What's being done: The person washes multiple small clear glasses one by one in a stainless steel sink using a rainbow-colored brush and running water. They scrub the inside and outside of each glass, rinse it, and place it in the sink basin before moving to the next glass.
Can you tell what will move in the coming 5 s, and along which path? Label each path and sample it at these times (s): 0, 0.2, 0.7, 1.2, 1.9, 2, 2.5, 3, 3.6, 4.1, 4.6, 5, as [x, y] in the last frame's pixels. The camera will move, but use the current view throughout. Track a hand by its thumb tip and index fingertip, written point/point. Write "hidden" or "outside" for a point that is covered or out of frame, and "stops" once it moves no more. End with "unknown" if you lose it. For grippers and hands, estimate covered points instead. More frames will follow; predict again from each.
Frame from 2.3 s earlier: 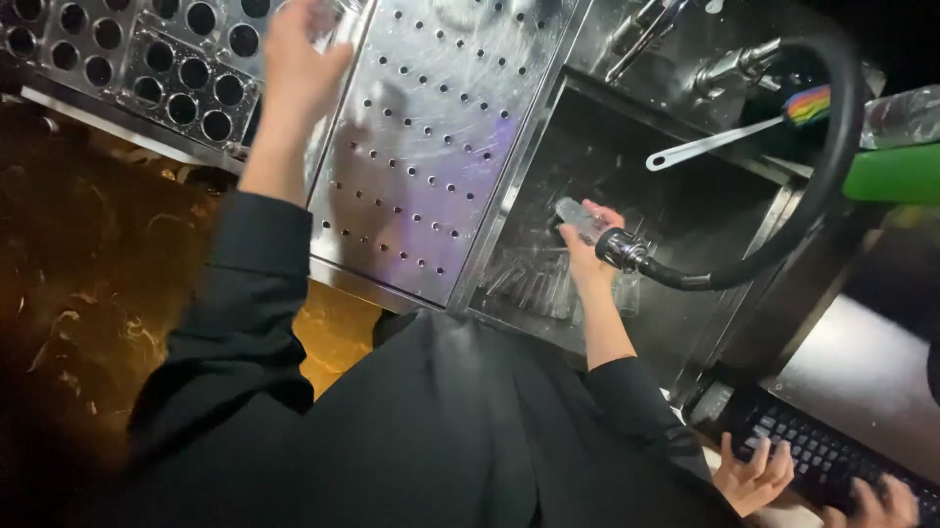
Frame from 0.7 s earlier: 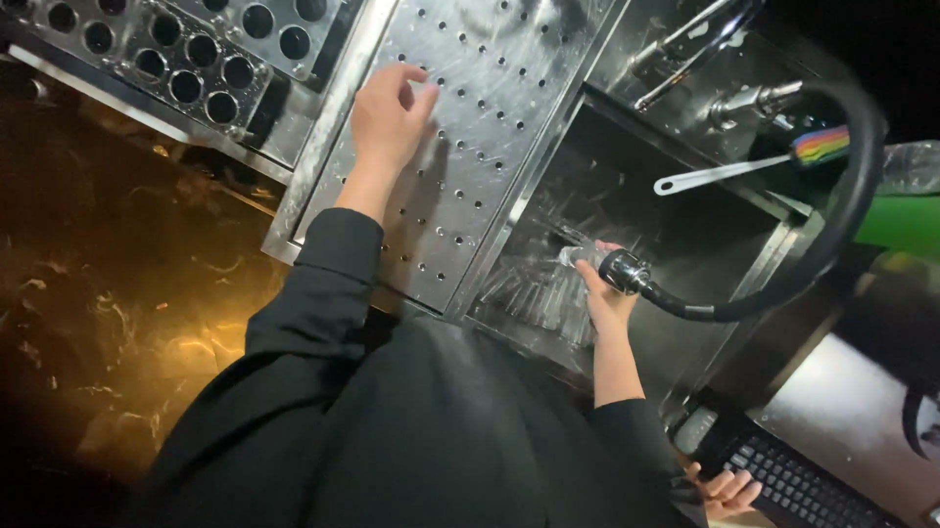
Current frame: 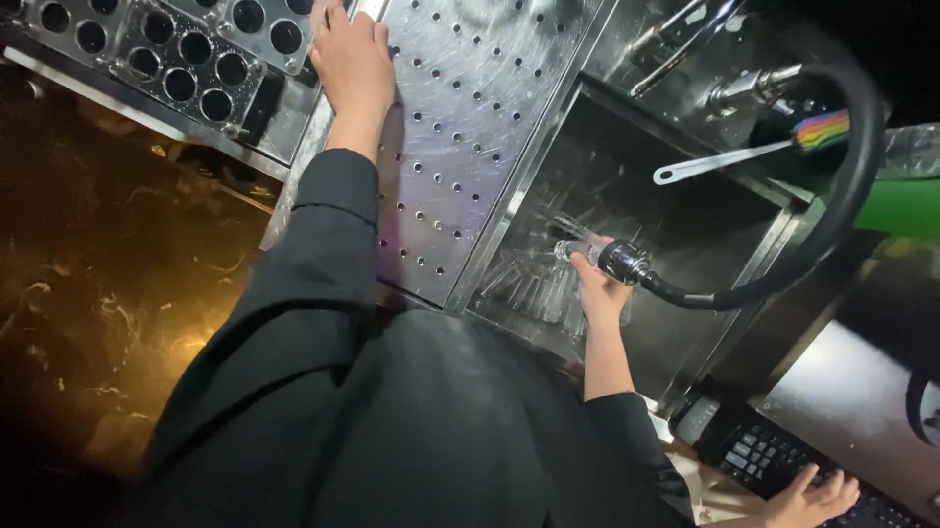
small clear glass: [579, 252] [574, 253] [582, 235] [598, 254] [587, 208] [589, 203] [576, 218] [589, 188] [644, 133] [531, 67] [418, 1] outside
left hand: [378, 25]/[371, 42] [370, 24]/[369, 39] [546, 168]/[560, 165] [609, 234]/[612, 243] [600, 180]/[598, 186] [605, 180]/[609, 195] [582, 181]/[582, 201] [593, 177]/[597, 177] [631, 127]/[675, 118] unknown
right hand: [575, 254]/[594, 241] [571, 257]/[592, 243] [577, 251]/[601, 236] [593, 271]/[610, 261] [582, 237]/[616, 230] [573, 246]/[606, 230] [561, 274]/[574, 233] [581, 268]/[575, 261] [580, 258]/[579, 243] [567, 266]/[566, 247] [614, 250]/[612, 245] [728, 148]/[679, 156]

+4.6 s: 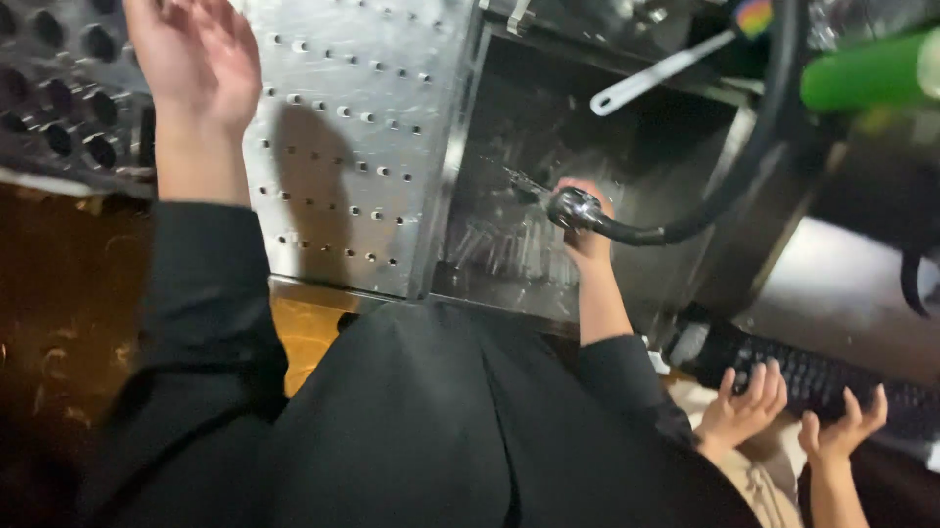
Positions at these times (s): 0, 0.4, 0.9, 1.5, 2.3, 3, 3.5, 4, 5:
white-handled rainbow sponge brush: [687, 57] [692, 48] [705, 88] outside [629, 234] [594, 251] [596, 253] [606, 258] [555, 227]
black flexible faucet hose with spray head: [764, 139] [764, 139] [764, 139] [764, 139] [759, 173] [849, 152] stops
small clear glass: hidden hidden hidden hidden hidden hidden [527, 228] [607, 142] [562, 146]
left hand: outside/[212, 14] [497, 151]/[507, 145] [537, 184]/[539, 171] [531, 180]/[529, 171] [557, 204]/[564, 199] [522, 153]/[528, 140] [529, 244]/[527, 238] [619, 139]/[615, 134] [571, 119]/[575, 131]
right hand: [572, 195]/[569, 190] [657, 58]/[612, 79] [643, 127]/[632, 125] [732, 7]/outside [598, 273]/[615, 258] [575, 294]/[598, 273] [577, 299]/[597, 279] [579, 298]/[599, 282] [555, 232]/[544, 209]

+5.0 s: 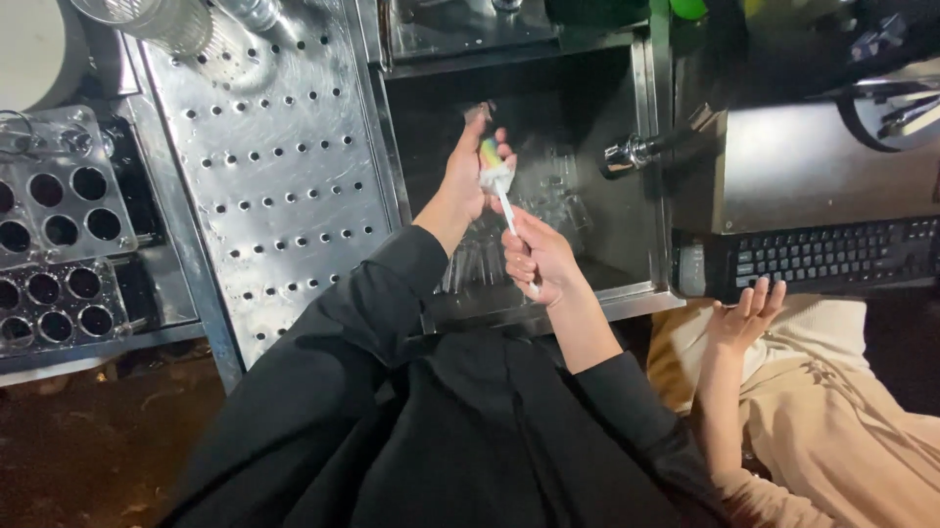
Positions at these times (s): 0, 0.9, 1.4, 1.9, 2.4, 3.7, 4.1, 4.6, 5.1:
white-handled rainbow sponge brush: [507, 213] [530, 211] [536, 186] [604, 221] [603, 225] [534, 173] [569, 185] [557, 23] [546, 47]
small clear glass: [488, 142] [475, 126] [497, 143] [535, 155] [502, 146] hidden hidden hidden hidden
small clear glass: hidden hidden hidden hidden hidden [489, 244] [465, 257] [457, 219] [439, 188]
left hand: [484, 116]/[493, 125] [465, 78]/[483, 104] [475, 103]/[509, 129] [546, 147]/[544, 152] [507, 164]/[507, 154] [496, 260]/[489, 231] [476, 267]/[451, 231] [450, 220]/[433, 203] [436, 183]/[416, 167]
right hand: [515, 220]/[498, 203] [536, 256]/[533, 230] [542, 231]/[543, 209] [604, 255]/[612, 238] [602, 264]/[613, 245] [526, 225]/[543, 229] [553, 236]/[571, 237] [513, 40]/[531, 57] [514, 68]/[514, 83]

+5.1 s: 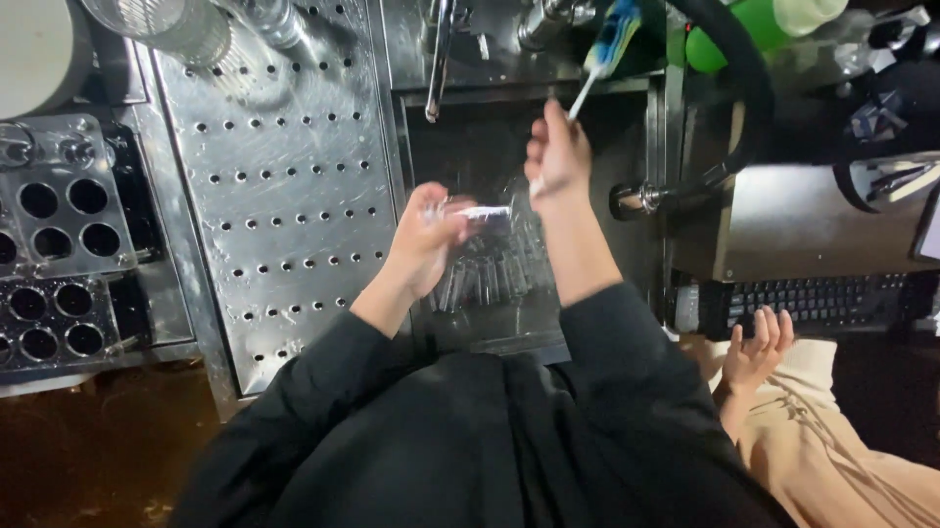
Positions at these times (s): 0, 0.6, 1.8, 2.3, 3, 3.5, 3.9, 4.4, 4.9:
white-handled rainbow sponge brush: [585, 91] [587, 237] [524, 234] [547, 275] [546, 244] [568, 227] [616, 251] [599, 274] [598, 279]
small clear glass: [470, 220] [529, 126] [508, 169] [484, 151] [510, 207] [523, 205] [530, 187] [502, 175] hidden
left hand: [469, 216]/[448, 197] [525, 104]/[507, 88] [519, 143]/[509, 148] [490, 125]/[485, 123] [501, 173]/[524, 184] [524, 189]/[533, 195] [527, 166]/[537, 179] [499, 193]/[500, 184] [526, 184]/[524, 184]
right hand: [551, 107]/[548, 120] [588, 281]/[587, 262] [531, 269]/[517, 271] [556, 308]/[552, 295] [554, 276]/[558, 261] [567, 271]/[570, 254] [631, 287]/[627, 274] [626, 292]/[620, 284] [624, 290]/[619, 284]

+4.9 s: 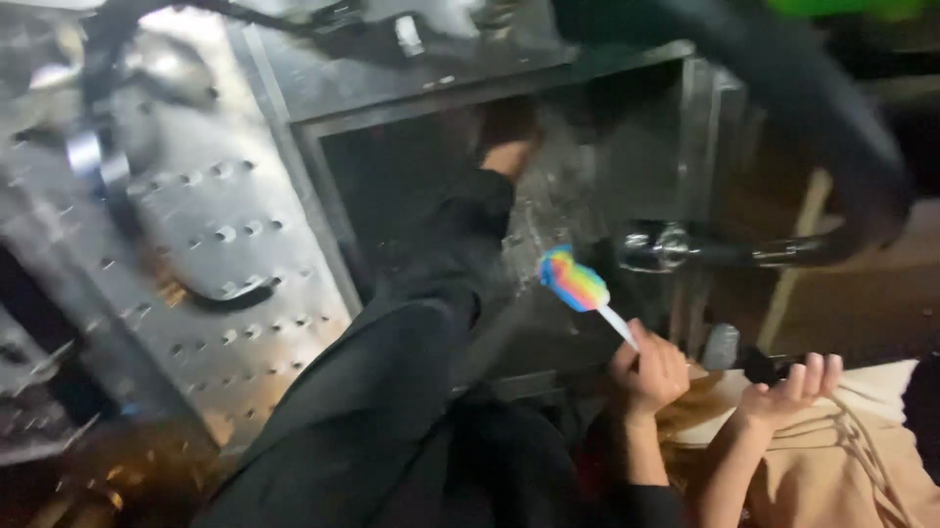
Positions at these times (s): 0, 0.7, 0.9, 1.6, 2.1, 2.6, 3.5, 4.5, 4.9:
white-handled rainbow sponge brush: [604, 309] [564, 327] [544, 337] [481, 278] [476, 272] [500, 318] [546, 242] [623, 258] [619, 257]
small clear glass: hidden [511, 198] [478, 216] [446, 200] [440, 213] [459, 219] [481, 235] [480, 127] hidden
left hand: [535, 144]/[534, 140] [517, 213]/[483, 145] [489, 202]/[457, 158] [449, 187]/[429, 160] [439, 195]/[433, 196] [434, 191]/[460, 194] [456, 206]/[510, 207] [495, 141]/[491, 147] [496, 139]/[489, 133]
right hand: [635, 327]/[630, 318] [586, 376]/[592, 356] [567, 383]/[573, 361] [504, 317]/[489, 289] [496, 322]/[489, 287] [524, 377]/[500, 352] [560, 310]/[570, 276] [635, 306]/[636, 292] [627, 308]/[629, 294]

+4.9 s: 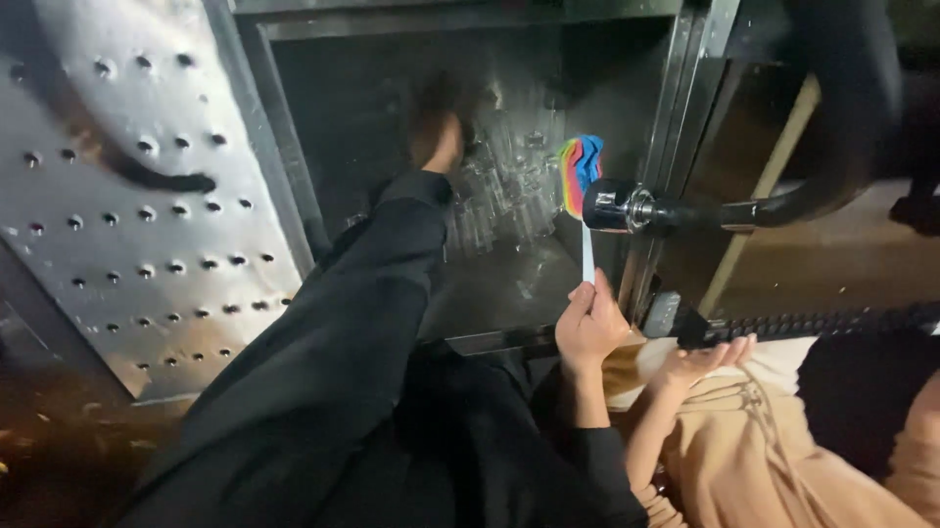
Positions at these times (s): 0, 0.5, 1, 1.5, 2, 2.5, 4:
white-handled rainbow sponge brush: [586, 235] [573, 246] [455, 257] [420, 232] [448, 234] [450, 252] [607, 238]
small clear glass: hidden [489, 127] [393, 197] [392, 148] [420, 147] [413, 150] [478, 134]
left hand: [467, 109]/[459, 102] [489, 129]/[458, 65] [407, 190]/[364, 144] [403, 132]/[365, 88] [420, 118]/[432, 115] [416, 119]/[413, 114] [487, 116]/[489, 124]
right hand: [591, 285]/[593, 272] [587, 311]/[589, 284] [487, 304]/[488, 279] [436, 284]/[454, 246] [459, 281]/[443, 261] [467, 304]/[449, 312] [611, 293]/[613, 287]

